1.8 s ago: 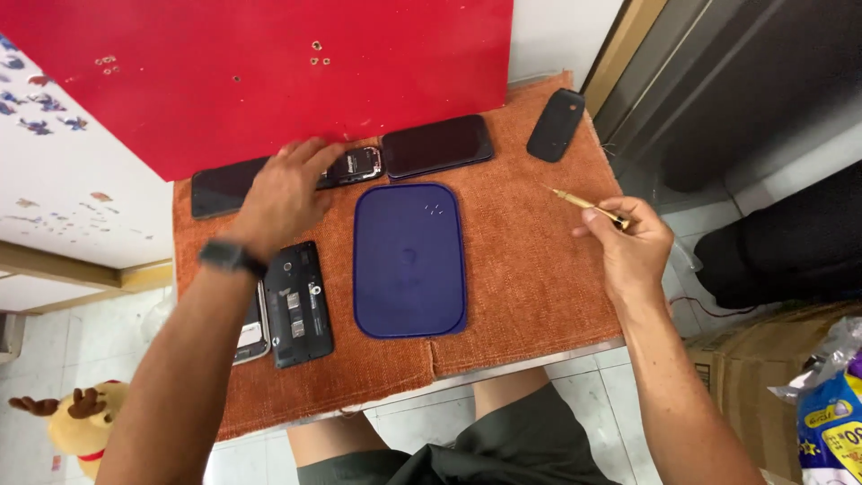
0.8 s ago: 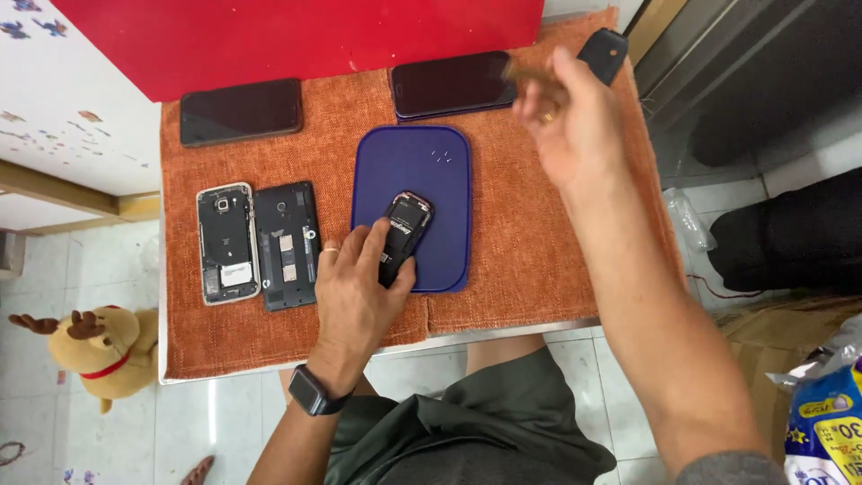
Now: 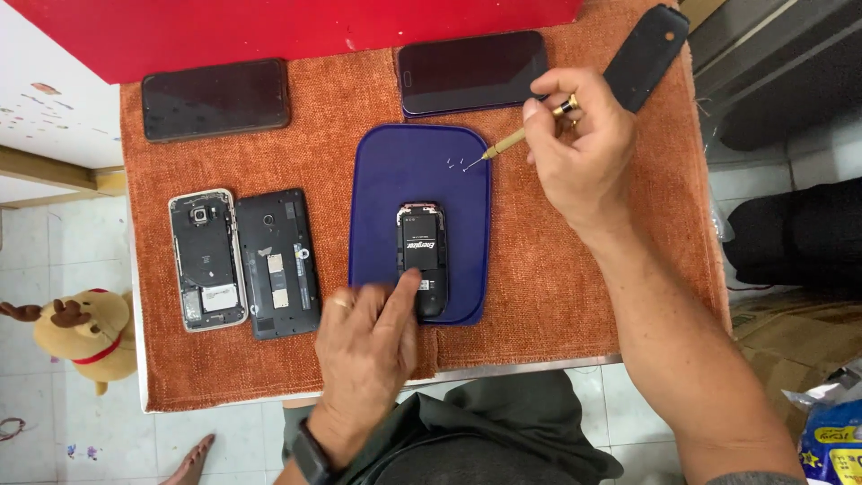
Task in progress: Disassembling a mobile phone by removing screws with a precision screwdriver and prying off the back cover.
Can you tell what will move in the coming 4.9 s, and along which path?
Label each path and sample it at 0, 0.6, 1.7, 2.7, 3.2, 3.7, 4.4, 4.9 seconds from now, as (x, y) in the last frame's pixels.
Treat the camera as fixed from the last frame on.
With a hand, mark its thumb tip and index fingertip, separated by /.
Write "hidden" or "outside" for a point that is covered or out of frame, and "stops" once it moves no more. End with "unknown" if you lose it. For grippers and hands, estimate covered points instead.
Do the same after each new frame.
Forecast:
gold precision screwdriver: (521, 133) (512, 139) (513, 142) (493, 172) (502, 161) (518, 254) stops
tiny silver screw: (465, 170) (465, 170) hidden (451, 191) (450, 189) (457, 276) stops
left hand: (406, 296)/(413, 271) (410, 278)/(422, 239) (448, 187)/(438, 193) (424, 244)/(406, 212) (416, 238)/(404, 212) (413, 240)/(403, 217) (416, 247)/(402, 216) (365, 230)/(367, 207)
right hand: (532, 104)/(538, 88) (522, 106)/(526, 86) (525, 112)/(527, 86) (480, 157)/(490, 122) (497, 142)/(512, 98) (521, 232)/(536, 197) stops

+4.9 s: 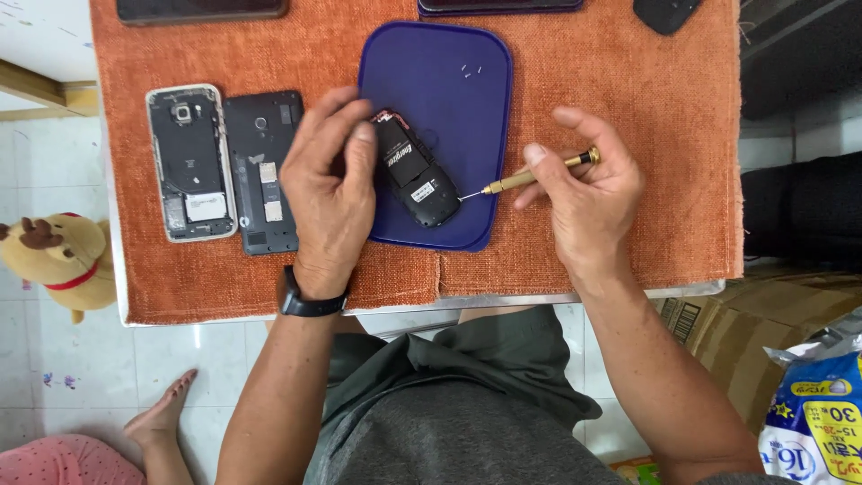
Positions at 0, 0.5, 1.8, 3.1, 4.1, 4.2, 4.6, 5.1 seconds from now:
gold precision screwdriver: (529, 176) (558, 165) (535, 132) (539, 134) (535, 135) stops
tiny silver screw: (461, 199) (484, 178) (468, 157) (478, 153) (469, 156) (469, 156) (466, 158) (472, 151)
left hand: (368, 132)/(371, 106) (443, 182)/(383, 95) (397, 213)/(425, 171) (479, 210)/(471, 155) (463, 204)/(452, 160) stops
right hand: (531, 152)/(554, 109) (578, 139)/(596, 101) (537, 101)/(560, 66) (532, 111)/(566, 68) (535, 110)/(568, 68) (533, 111)/(565, 69) (532, 112)/(564, 73) (529, 115)/(562, 80)

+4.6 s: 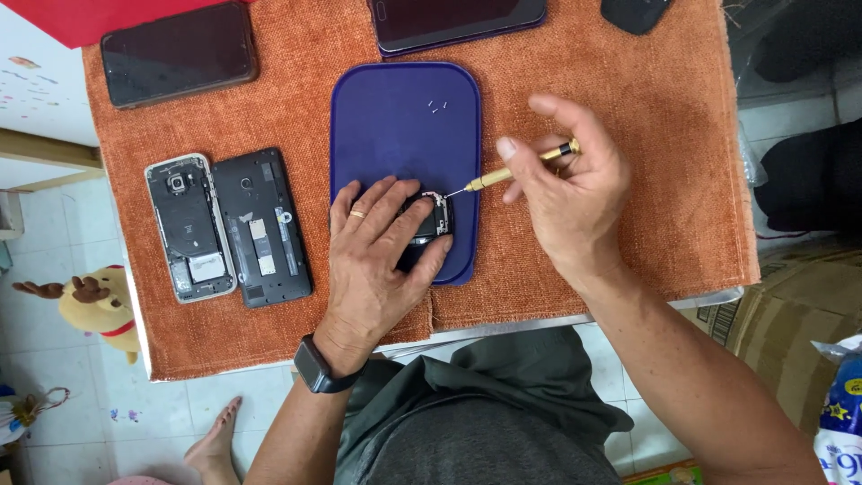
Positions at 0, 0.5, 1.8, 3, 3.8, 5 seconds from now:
right hand: (505, 144)/(531, 103) (499, 152)/(523, 118) (415, 157)/(418, 148) (408, 152)/(391, 128) (428, 162)/(394, 152) (433, 161)/(381, 148)

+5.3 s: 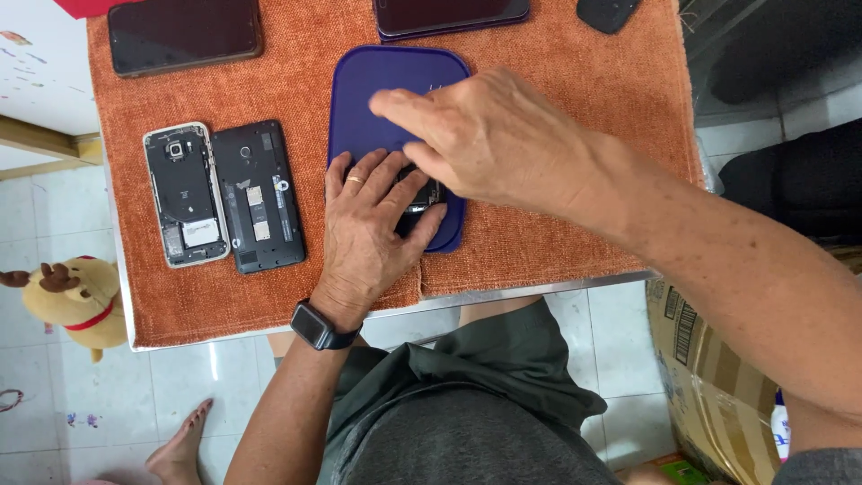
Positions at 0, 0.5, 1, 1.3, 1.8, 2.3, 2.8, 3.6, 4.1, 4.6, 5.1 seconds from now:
gold precision screwdriver: hidden hidden hidden hidden hidden (543, 86) (543, 85) (486, 77) (483, 108) (458, 134) (454, 137)
small black phone with exposed battery: (393, 198) (393, 198) (392, 199) (392, 198) (394, 198) (387, 177) (393, 189) (374, 196) (379, 207) stops
tiny silver screw: hidden hidden hidden hidden hidden hidden hidden (423, 102) (421, 136) (405, 165) (403, 167)
left hand: (442, 213)/(426, 172) (442, 213)/(425, 175) (441, 213)/(425, 175) (442, 212)/(425, 174) (441, 213)/(425, 175) (402, 214)/(380, 145) (363, 216)/(421, 185) (376, 235)/(383, 167) (401, 225)/(384, 190) (408, 219)/(392, 192) (407, 219)/(393, 192)
right hand: (420, 131)/(390, 110) (434, 149)/(388, 117) (423, 142)/(410, 114) (431, 150)/(418, 132) (432, 144)/(412, 113) (547, 62)/(553, 10) (551, 72)/(565, 19) (484, 69)/outside (482, 93)/(503, 32) (455, 120)/(467, 68) (451, 123)/(462, 70)

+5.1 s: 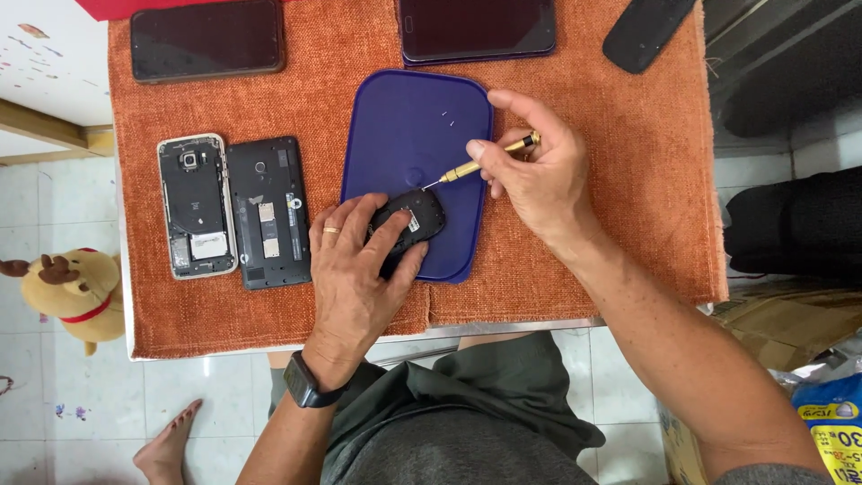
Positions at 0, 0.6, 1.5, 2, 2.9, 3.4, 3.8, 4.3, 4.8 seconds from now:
gold precision screwdriver: (478, 163) (478, 163) (484, 163) (486, 161) (482, 170) (443, 161) (488, 157) (485, 162) (483, 164)
left hand: (423, 242)/(411, 215) (426, 245)/(406, 200) (437, 236)/(421, 186) (441, 237)/(412, 191) (437, 242)/(401, 198) (420, 251)/(397, 204) (421, 249)/(397, 204) (425, 250)/(404, 201) (425, 249)/(402, 199)
right hand: (476, 149)/(493, 96) (474, 153)/(491, 95) (482, 159)/(499, 92) (486, 153)/(503, 89) (479, 165)/(489, 105) (438, 156)/(406, 97) (494, 136)/(499, 92) (489, 144)/(500, 98) (484, 148)/(494, 104)

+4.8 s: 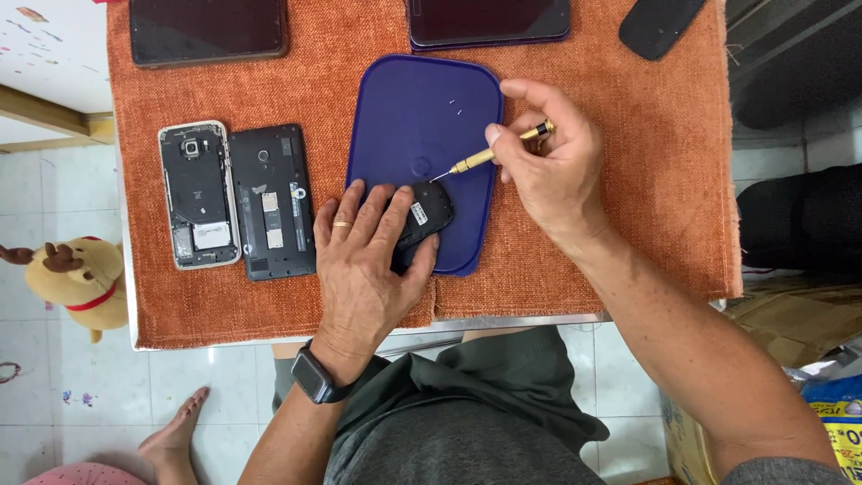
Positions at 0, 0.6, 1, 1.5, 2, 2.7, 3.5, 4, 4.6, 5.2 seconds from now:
left hand: (431, 240)/(408, 189) (432, 235)/(411, 187) (431, 236)/(411, 171) (442, 229)/(404, 168) (441, 228)/(410, 167) (442, 228)/(408, 169) (435, 230)/(427, 168) (436, 227)/(430, 169) (436, 228)/(424, 169) (434, 229)/(410, 177)
right hand: (492, 136)/(504, 89) (495, 139)/(507, 89) (495, 138)/(507, 90) (495, 137)/(515, 75) (493, 141)/(512, 79) (496, 135)/(514, 78) (498, 137)/(514, 79) (508, 132)/(523, 83) (500, 133)/(518, 84) (482, 135)/(485, 90)

